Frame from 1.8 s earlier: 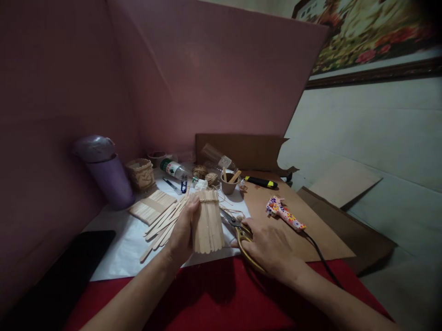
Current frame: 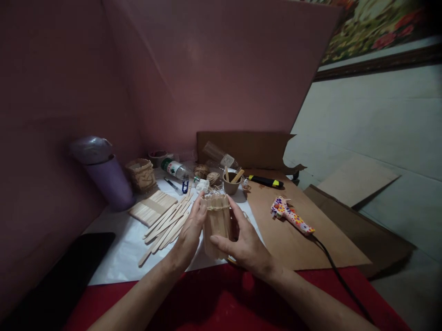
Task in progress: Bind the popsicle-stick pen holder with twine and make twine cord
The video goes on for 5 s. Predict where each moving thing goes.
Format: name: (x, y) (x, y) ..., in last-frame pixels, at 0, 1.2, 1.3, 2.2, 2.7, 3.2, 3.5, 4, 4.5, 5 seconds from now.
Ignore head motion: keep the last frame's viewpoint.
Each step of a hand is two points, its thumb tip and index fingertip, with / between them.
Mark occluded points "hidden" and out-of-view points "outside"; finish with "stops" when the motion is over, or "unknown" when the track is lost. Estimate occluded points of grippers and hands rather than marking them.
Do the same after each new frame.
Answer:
left hand: (206, 207)/(204, 191) (211, 211)/(207, 188) (210, 211)/(206, 188) (208, 211)/(203, 190) (211, 212)/(206, 190) (208, 208)/(202, 187) (208, 207)/(207, 190) (210, 209)/(208, 192) (211, 210)/(206, 192) (217, 209)/(220, 197)
right hand: (213, 238)/(226, 195) (219, 241)/(232, 195) (220, 241)/(232, 195) (221, 241)/(232, 195) (221, 241)/(233, 194) (221, 239)/(232, 193) (220, 242)/(231, 195) (220, 240)/(229, 195) (219, 237)/(230, 194) (234, 214)/(231, 195)

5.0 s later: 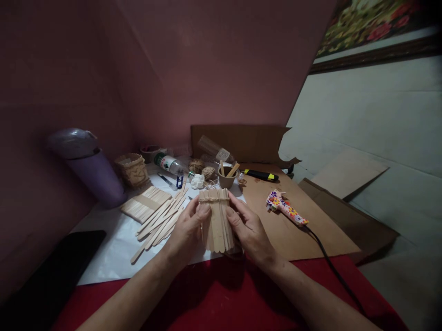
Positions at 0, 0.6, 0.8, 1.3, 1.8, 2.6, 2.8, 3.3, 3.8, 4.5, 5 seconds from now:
popsicle-stick pen holder: (216, 220) (210, 219) (209, 217) (209, 216) (208, 214) (210, 214) (211, 215) (212, 216) (209, 212) (213, 216) (212, 214)
left hand: (210, 204)/(214, 192) (205, 203)/(222, 205) (204, 204)/(222, 206) (207, 205)/(219, 202) (204, 201)/(218, 200) (211, 206)/(214, 197) (212, 207)/(216, 196) (212, 207)/(217, 203) (207, 199)/(216, 198) (215, 206)/(219, 203) (210, 202)/(219, 199)
right hand: (228, 208)/(225, 189) (223, 227)/(221, 217) (222, 232)/(218, 219) (223, 230)/(215, 225) (227, 224)/(221, 219) (226, 224)/(221, 225) (226, 223)/(222, 228) (228, 225)/(222, 231) (228, 224)/(222, 220) (228, 223)/(223, 228) (226, 222)/(222, 221)

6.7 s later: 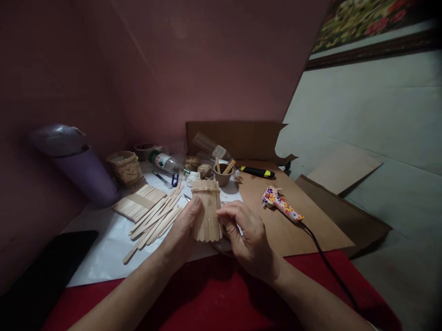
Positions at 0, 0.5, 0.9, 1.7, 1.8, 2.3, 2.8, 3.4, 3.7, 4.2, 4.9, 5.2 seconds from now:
left hand: (201, 198)/(216, 199) (205, 201)/(217, 199) (205, 200)/(216, 195) (208, 201)/(215, 193) (208, 201)/(215, 193) (207, 203)/(215, 194) (209, 210)/(216, 198) (210, 209)/(213, 193) (212, 209)/(215, 194) stops
right hand: (225, 219)/(216, 217) (225, 226)/(212, 228) (226, 217)/(224, 202) (218, 215)/(223, 191) (218, 216)/(223, 190) (220, 217)/(221, 187) stops

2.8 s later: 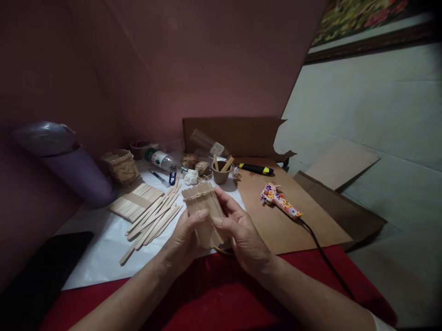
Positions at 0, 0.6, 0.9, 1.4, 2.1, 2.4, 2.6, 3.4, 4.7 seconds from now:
left hand: (207, 209)/(214, 196) (208, 208)/(211, 191) (210, 209)/(213, 193) (210, 209)/(213, 192) (210, 209)/(212, 191) (212, 209)/(213, 191) (211, 209)/(213, 191) (206, 208)/(215, 195) (205, 217)/(219, 209)
right hand: (216, 217)/(216, 187) (218, 216)/(215, 187) (217, 216)/(216, 186) (219, 216)/(217, 185) (220, 217)/(217, 187) (219, 217)/(217, 187) (219, 218)/(217, 187) (222, 220)/(218, 191) (220, 229)/(213, 213)

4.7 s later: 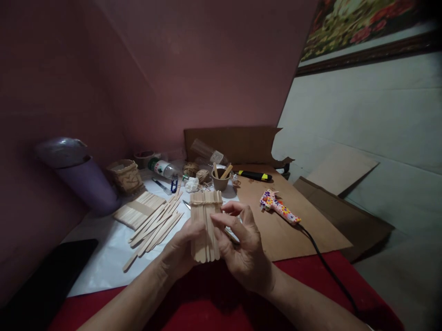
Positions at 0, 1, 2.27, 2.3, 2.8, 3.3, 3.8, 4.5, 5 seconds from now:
popsicle-stick pen holder: (206, 226) (219, 216) (208, 214) (206, 211) (173, 195) (168, 199) (168, 202) (170, 204) (184, 213)
gold-handled scissors: (227, 231) (227, 231) (227, 231) (227, 231) (210, 233) (207, 231) (217, 215) (231, 207) (234, 213)
left hand: (205, 222)/(218, 214) (226, 232)/(227, 205) (210, 220)/(217, 205) (208, 217)/(213, 201) (173, 195)/(180, 189) (171, 197)/(172, 189) (177, 197)/(170, 188) (177, 198)/(168, 188) (189, 207)/(180, 192)
right hand: (219, 234)/(211, 218) (216, 219)/(224, 200) (221, 211)/(211, 198) (223, 209)/(214, 197) (216, 230)/(221, 229) (224, 237)/(218, 231) (231, 224)/(228, 212) (235, 208)/(235, 208) (233, 220)/(233, 214)

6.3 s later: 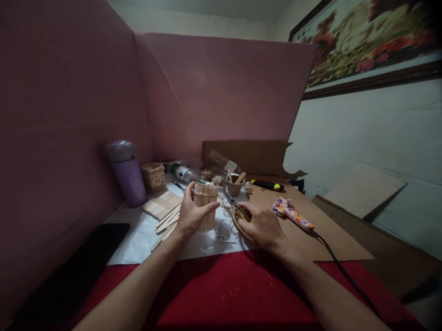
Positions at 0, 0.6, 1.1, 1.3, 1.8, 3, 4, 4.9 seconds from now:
popsicle-stick pen holder: (205, 205) (203, 203) (206, 202) (208, 204) (210, 203) (164, 183) (185, 191) (191, 192)
gold-handled scissors: (235, 209) (235, 208) (240, 203) (249, 199) (243, 196) (221, 196) (252, 225) (241, 211)
left hand: (218, 202)/(195, 182) (217, 202)/(196, 181) (219, 208)/(194, 181) (220, 211)/(196, 182) (221, 211)/(200, 182) (179, 179)/(151, 172) (195, 185)/(175, 180) (201, 190)/(184, 181)
right hand: (240, 217)/(236, 206) (240, 217)/(236, 207) (248, 212)/(243, 201) (253, 206)/(249, 195) (257, 206)/(249, 189) (228, 203)/(225, 197) (268, 236)/(260, 228) (249, 209)/(248, 208)

